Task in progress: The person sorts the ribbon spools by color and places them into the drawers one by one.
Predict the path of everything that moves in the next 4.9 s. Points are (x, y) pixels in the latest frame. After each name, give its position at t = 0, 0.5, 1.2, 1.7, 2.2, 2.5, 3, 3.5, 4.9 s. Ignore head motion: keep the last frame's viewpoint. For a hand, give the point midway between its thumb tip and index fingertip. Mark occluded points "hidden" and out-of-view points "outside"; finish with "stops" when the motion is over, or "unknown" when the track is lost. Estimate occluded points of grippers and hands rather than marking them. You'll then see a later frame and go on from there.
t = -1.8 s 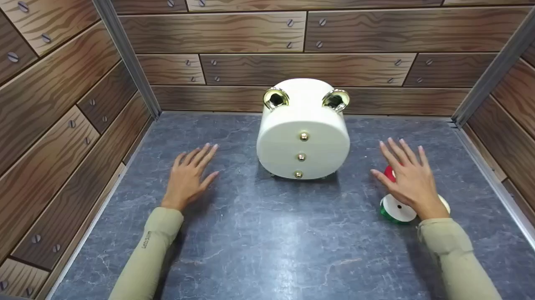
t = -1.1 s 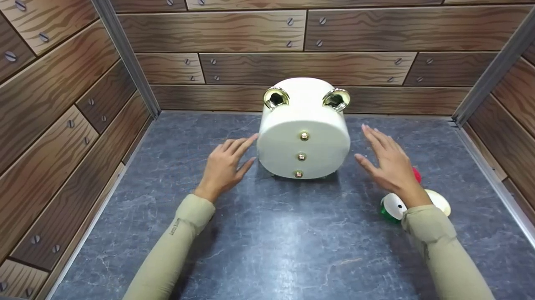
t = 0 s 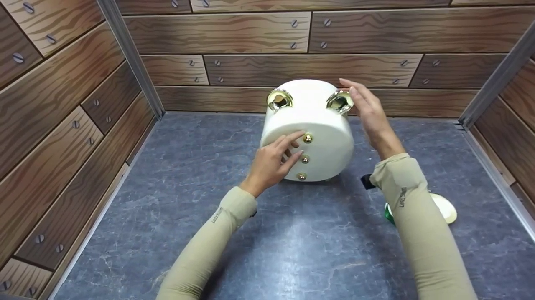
left hand: (310, 147) (316, 147) (318, 146) (318, 143) (318, 143) (318, 145) (319, 147) (317, 151) (317, 160)
right hand: (349, 91) (343, 95) (335, 108) stops

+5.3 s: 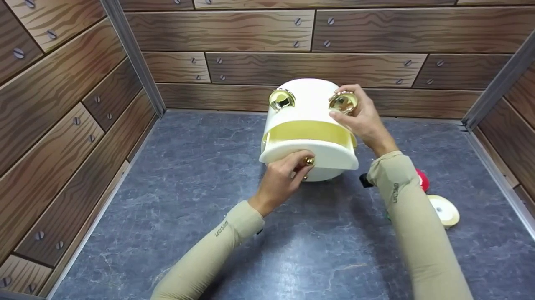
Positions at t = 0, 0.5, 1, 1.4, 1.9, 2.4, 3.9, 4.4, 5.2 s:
red ribbon spool: (421, 180) (421, 180) (421, 180) (421, 180) (421, 180) (421, 180) (421, 180) (407, 180) (407, 179)
right hand: (338, 108) (338, 109) (338, 109) (339, 108) (338, 108) (357, 103) (407, 170) (408, 180) (411, 178)

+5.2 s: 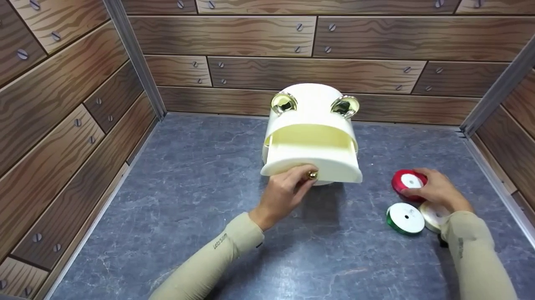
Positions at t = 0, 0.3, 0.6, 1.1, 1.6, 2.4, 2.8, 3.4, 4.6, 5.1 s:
red ribbon spool: (410, 183) (408, 177) (405, 168) (397, 153) (382, 145) (347, 142) (345, 142) (337, 142) (328, 152) (325, 154)
right hand: (411, 183) (409, 177) (405, 169) (398, 156) (382, 147) (350, 147) (349, 148) (343, 149) (335, 158) (332, 159)

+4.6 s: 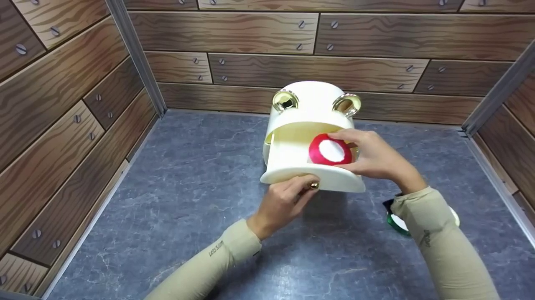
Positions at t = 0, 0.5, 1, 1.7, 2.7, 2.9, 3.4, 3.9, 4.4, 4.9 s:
white arched top drawer with gold knob: (312, 162) (312, 162) (312, 162) (312, 161) (313, 159) (312, 158) (312, 153) (312, 150) (312, 146) (312, 143)
red ribbon spool: (330, 152) (327, 153) (323, 150) (324, 141) stops
left hand: (324, 188) (323, 188) (323, 188) (324, 188) (323, 185) (323, 182) (322, 175) (323, 169) (322, 161) (324, 156)
right hand: (336, 157) (333, 158) (335, 156) (347, 139) (350, 114) stops

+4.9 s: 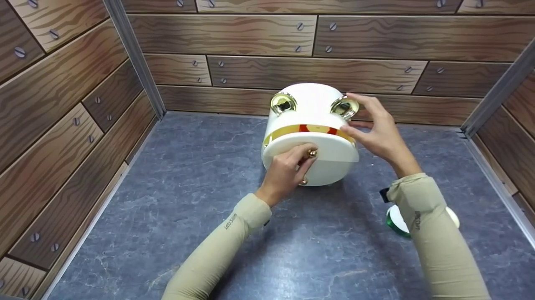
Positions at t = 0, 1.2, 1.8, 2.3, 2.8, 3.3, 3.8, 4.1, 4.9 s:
left hand: (323, 158) (321, 148) (320, 148) (321, 150) (313, 164) (314, 169) stops

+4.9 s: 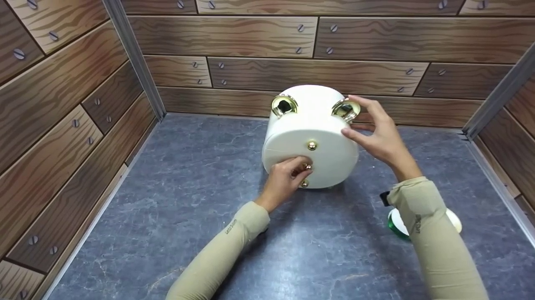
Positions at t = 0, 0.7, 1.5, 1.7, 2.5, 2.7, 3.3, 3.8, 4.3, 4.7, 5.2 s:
white rectangular middle drawer with gold knob: (309, 165) (310, 167) (311, 168) (311, 169) (311, 174) (312, 174) (312, 177) (312, 178) (312, 179) stops
left hand: (318, 172) (318, 174) (318, 179) (318, 180) (319, 191) (319, 192) (320, 197) (320, 200) (319, 203) (320, 206) (319, 209)

